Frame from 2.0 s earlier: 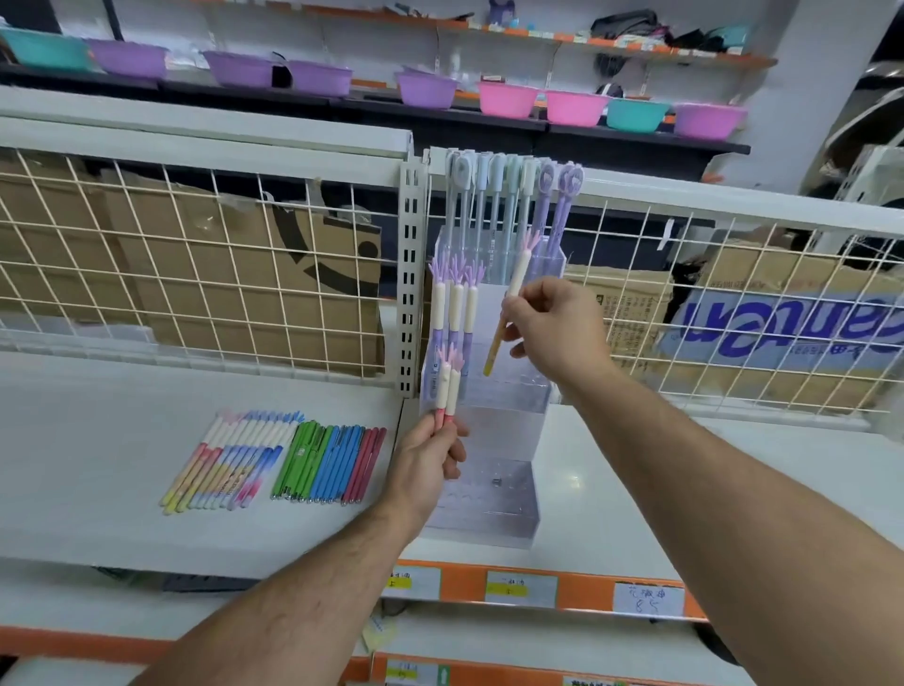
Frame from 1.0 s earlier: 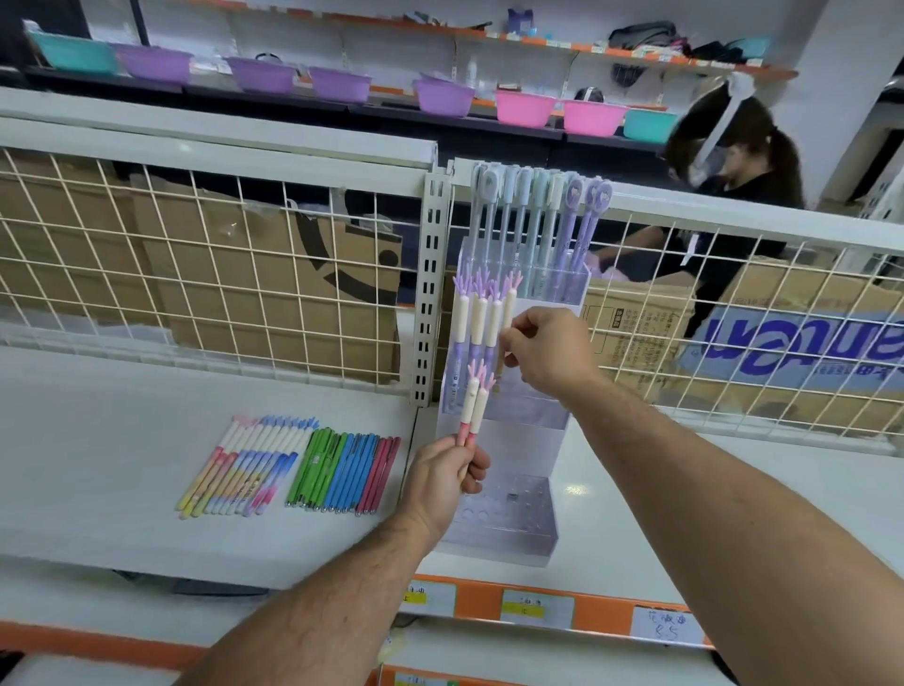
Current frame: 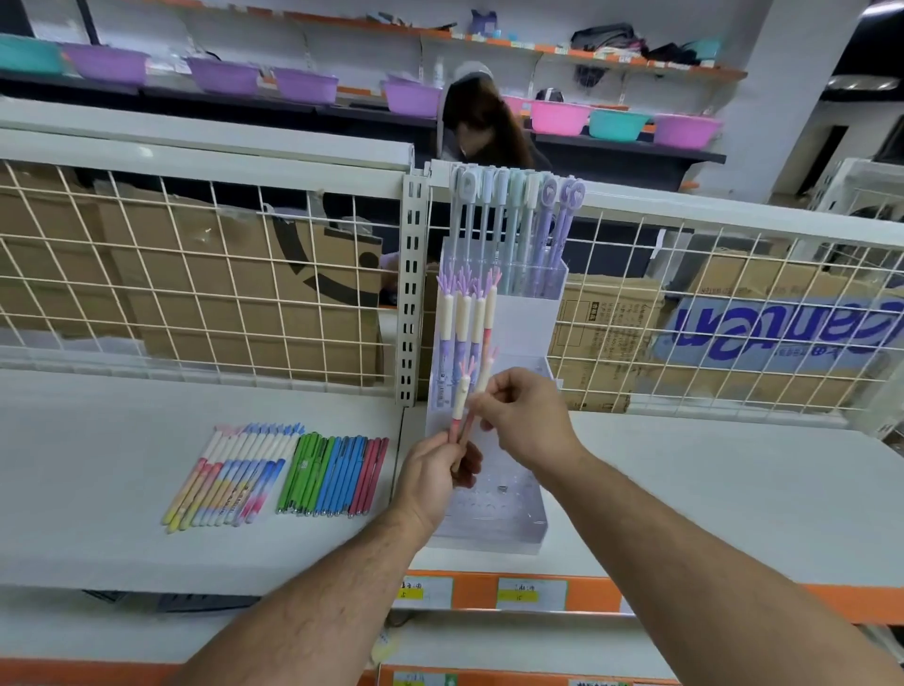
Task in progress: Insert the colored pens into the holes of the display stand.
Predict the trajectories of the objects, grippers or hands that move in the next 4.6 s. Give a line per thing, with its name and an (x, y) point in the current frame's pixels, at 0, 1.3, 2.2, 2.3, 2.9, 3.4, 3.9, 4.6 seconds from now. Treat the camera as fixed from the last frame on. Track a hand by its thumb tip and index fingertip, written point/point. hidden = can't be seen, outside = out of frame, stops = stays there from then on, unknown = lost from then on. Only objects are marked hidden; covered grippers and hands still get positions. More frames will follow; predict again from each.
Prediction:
pink and cream pen: (473, 407) (492, 340) (493, 333) (493, 333) (493, 333) hidden hidden hidden
pink and cream pen: (456, 421) (456, 420) (480, 406) (480, 405) (517, 312) (494, 339) (490, 346) (490, 346)
left hand: (457, 448)/(480, 455) (460, 447)/(478, 460) (488, 449)/(500, 457) (486, 441)/(496, 450) (480, 492)/(483, 471) (481, 493)/(483, 470) (482, 494)/(482, 474) (365, 512)/(374, 493)
right hand: (473, 398)/(485, 403) (499, 342)/(500, 357) (480, 411)/(486, 411) (475, 411)/(485, 409) (511, 304)/(522, 313) (485, 339)/(502, 346) (487, 371)/(502, 368) (396, 453)/(399, 453)

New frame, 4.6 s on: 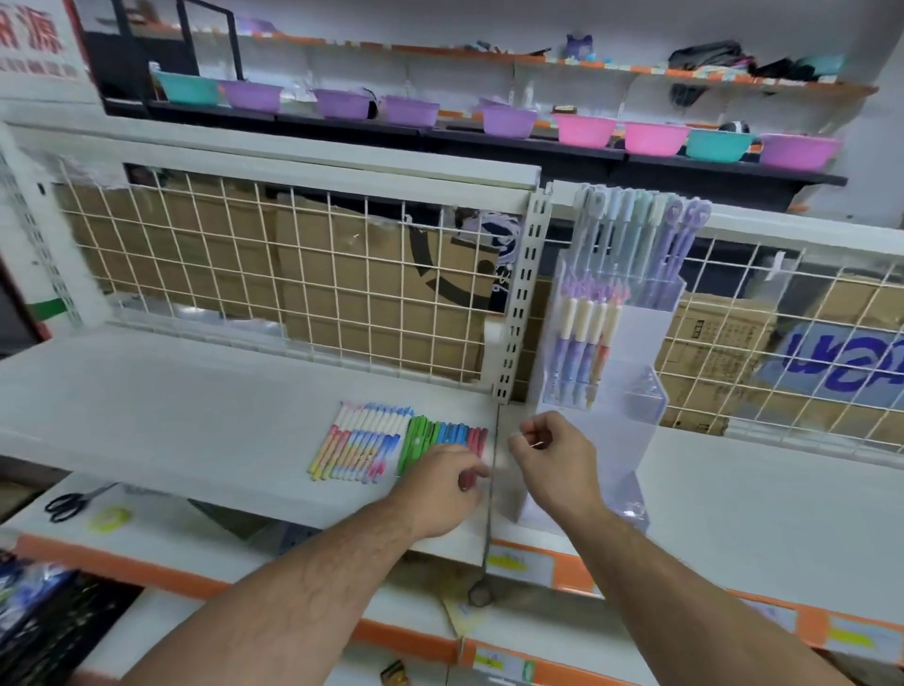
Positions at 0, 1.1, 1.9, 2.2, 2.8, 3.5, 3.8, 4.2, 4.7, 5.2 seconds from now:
pink and cream pen: (340, 441) (325, 442) (319, 439) (324, 431) (407, 429) (599, 425) (632, 423) (656, 333) (641, 317) (625, 337)
pink and cream pen: (333, 441) (320, 438) (317, 438) (320, 428) (392, 427) (576, 429) (595, 426) (577, 418) stops
pink and cream pen: (328, 437) (315, 433) (318, 431) (317, 421) (389, 420) (565, 426) (582, 418) (564, 412) stops
left hand: (481, 487)/(489, 472) (319, 447)/(310, 434) (314, 440)/(306, 440) (312, 429)/(309, 440) (387, 431)/(393, 448) (575, 445)/(595, 450) (595, 435)/(616, 432) (574, 431)/(594, 432) (570, 445)/(590, 446) (571, 439)/(593, 438)
right hand: (515, 437)/(520, 436) (415, 453)/(428, 465) (412, 455)/(429, 468) (411, 456)/(429, 470) (400, 434)/(400, 452) (590, 434)/(593, 425) (626, 421)/(636, 429) (651, 333)/(658, 333) (638, 316)/(642, 317) (622, 334)/(626, 338)

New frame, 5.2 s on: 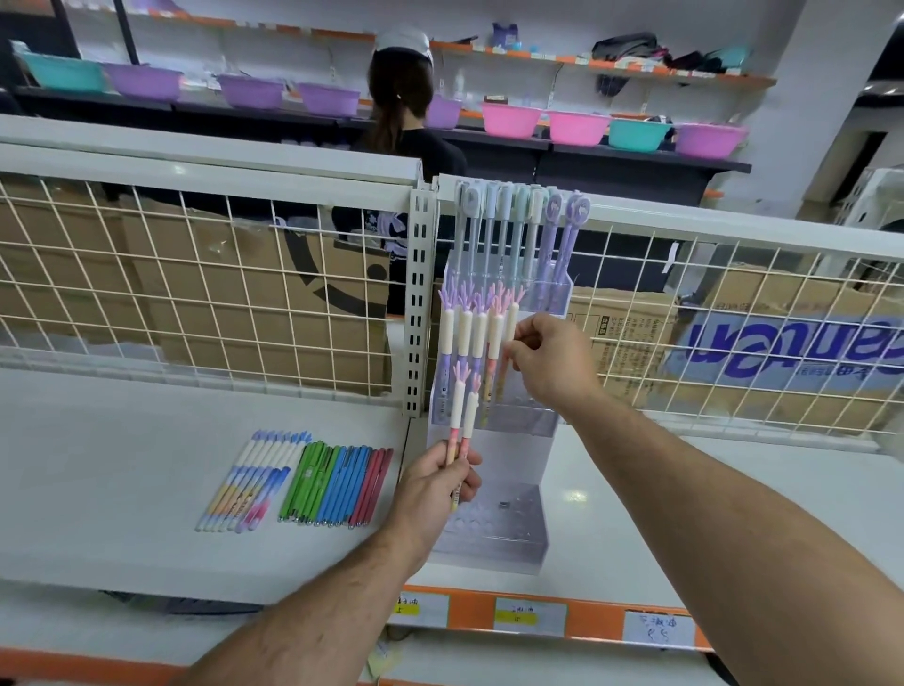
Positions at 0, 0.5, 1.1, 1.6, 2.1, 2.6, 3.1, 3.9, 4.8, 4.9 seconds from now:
pink and cream pen: (465, 440) (467, 441) (476, 434) (527, 331) (524, 334) (510, 355) (506, 353) hidden hidden hidden
pink and cream pen: (453, 431) (457, 432) (460, 435) (460, 431) (461, 432) (461, 432) (471, 432) (519, 352) (503, 365) (503, 365)
left hand: (461, 460)/(481, 460) (465, 460)/(484, 458) (470, 462)/(490, 451) (463, 462)/(485, 463) (462, 463)/(485, 465) (465, 462)/(486, 464) (484, 460)/(499, 457) (492, 513)/(486, 489) stops
right hand: (508, 342)/(510, 347) (516, 382)/(514, 391) (470, 440)/(480, 444) (529, 320)/(529, 333) (524, 327)/(522, 337) (512, 357)/(511, 372) (465, 433)/(476, 446) (518, 339)/(519, 358) (512, 382)/(510, 385) (515, 383)/(512, 382)

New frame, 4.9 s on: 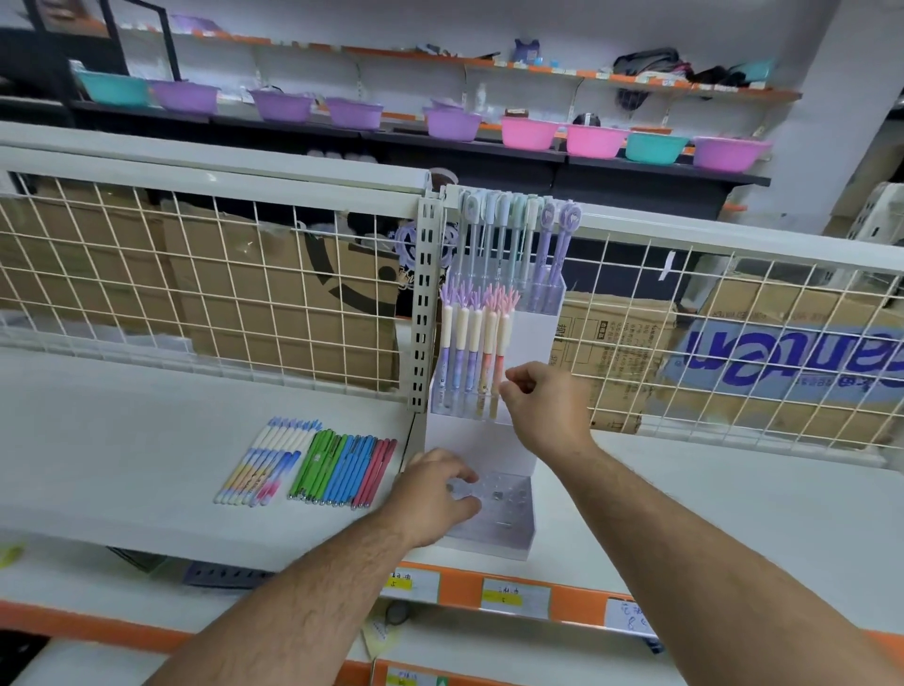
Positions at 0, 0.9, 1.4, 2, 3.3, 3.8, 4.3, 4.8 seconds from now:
blue and cream pen: (258, 461) (258, 461) (258, 461) (236, 459) (224, 436) (263, 447) (403, 449) (494, 447)
blue and cream pen: (250, 461) (250, 461) (250, 461) (233, 457) (224, 431) (264, 437) (395, 447) (477, 447)
blue and cream pen: (243, 461) (243, 461) (243, 461) (227, 453) (221, 427) (255, 438) (388, 447) (472, 450)
left hand: (481, 498)/(477, 473) (447, 510)/(449, 481) (239, 471)/(246, 459) (228, 472)/(225, 457) (223, 444)/(210, 454) (256, 453)/(256, 468) (398, 468)/(404, 492) (487, 460)/(504, 472)
right hand: (507, 377)/(506, 377) (472, 419)/(468, 418) (309, 468)/(317, 464) (304, 475)/(318, 477) (297, 473)/(316, 487) (291, 473)/(292, 479) (408, 454)/(397, 470) (491, 440)/(497, 450)

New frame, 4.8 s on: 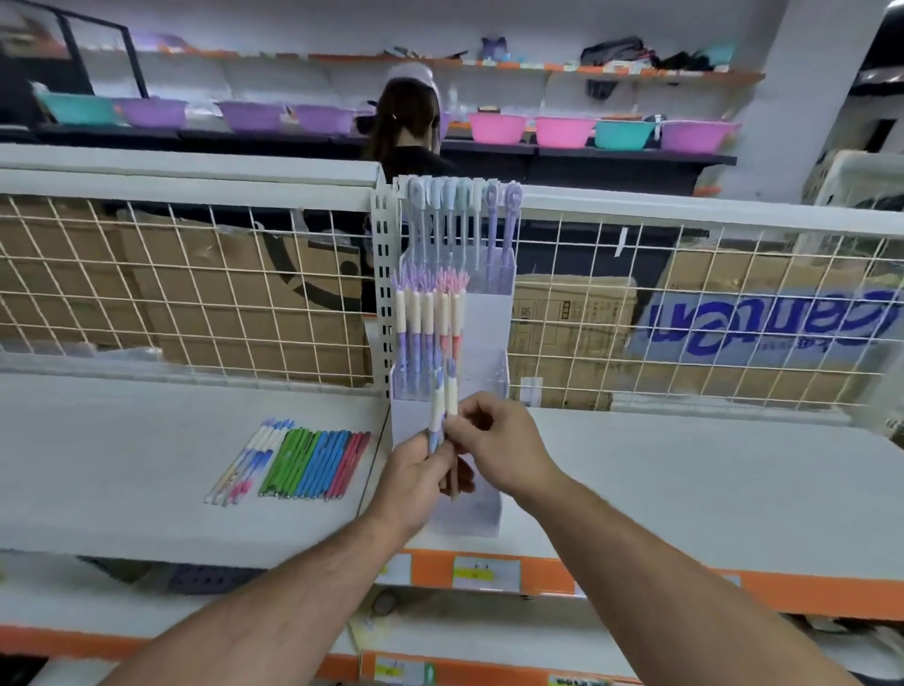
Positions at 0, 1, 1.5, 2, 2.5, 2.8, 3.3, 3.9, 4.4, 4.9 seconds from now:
blue and cream pen: (452, 426) (486, 305) (472, 324) (469, 325) (469, 325) (469, 325) (469, 325) hidden hidden hidden
blue and cream pen: (438, 429) (439, 415) (441, 412) (442, 412) (444, 398) (489, 313) (476, 330) (467, 332) stops
blue and cream pen: (434, 431) (434, 422) (435, 421) (436, 422) (434, 424) (432, 422) (433, 422) (434, 423) (438, 411) (485, 315)
left hand: (448, 439)/(466, 450) (444, 430)/(461, 434) (445, 431)/(463, 434) (445, 430)/(464, 434) (445, 432)/(464, 436) (440, 431)/(463, 432) (442, 431)/(463, 433) (444, 432)/(465, 434) (461, 439)/(473, 426) (459, 483)/(463, 464)
right hand: (448, 419)/(455, 428) (494, 293)/(488, 298) (481, 319)/(476, 329) (484, 349)/(479, 356) (445, 404)/(451, 406) (485, 319)/(494, 317) (477, 328)/(479, 328) (476, 360)/(478, 366) (437, 412)/(442, 414) (488, 304)/(489, 312)

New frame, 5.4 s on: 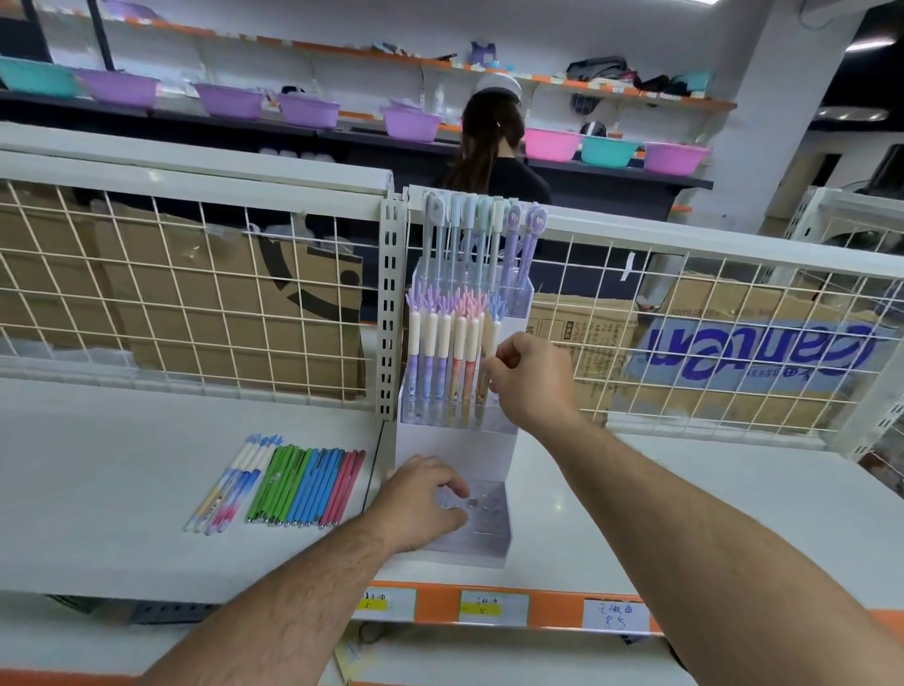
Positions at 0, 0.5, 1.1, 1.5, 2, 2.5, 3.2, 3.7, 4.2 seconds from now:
blue and cream pen: (218, 482) (218, 482) (218, 482) (218, 482) (218, 482) (205, 473) (228, 476) (255, 462) (342, 471)
bunch of blue and pink pens: (239, 484) (239, 484) (239, 484) (239, 484) (239, 484) (225, 473) (240, 472) (245, 452) (334, 456)
left hand: (468, 510)/(470, 489) (469, 511)/(471, 492) (436, 527)/(439, 496) (256, 501)/(265, 485) (240, 494)/(217, 478) (213, 486)/(211, 480) (212, 486)/(218, 479) (241, 471)/(237, 483) (346, 478)/(348, 502)
right hand: (491, 356)/(494, 366) (491, 378)/(494, 386) (455, 428)/(459, 434) (306, 468)/(306, 471) (283, 489)/(301, 495) (282, 494)/(297, 504) (281, 491)/(298, 503) (292, 483)/(285, 495) (344, 473)/(324, 485)

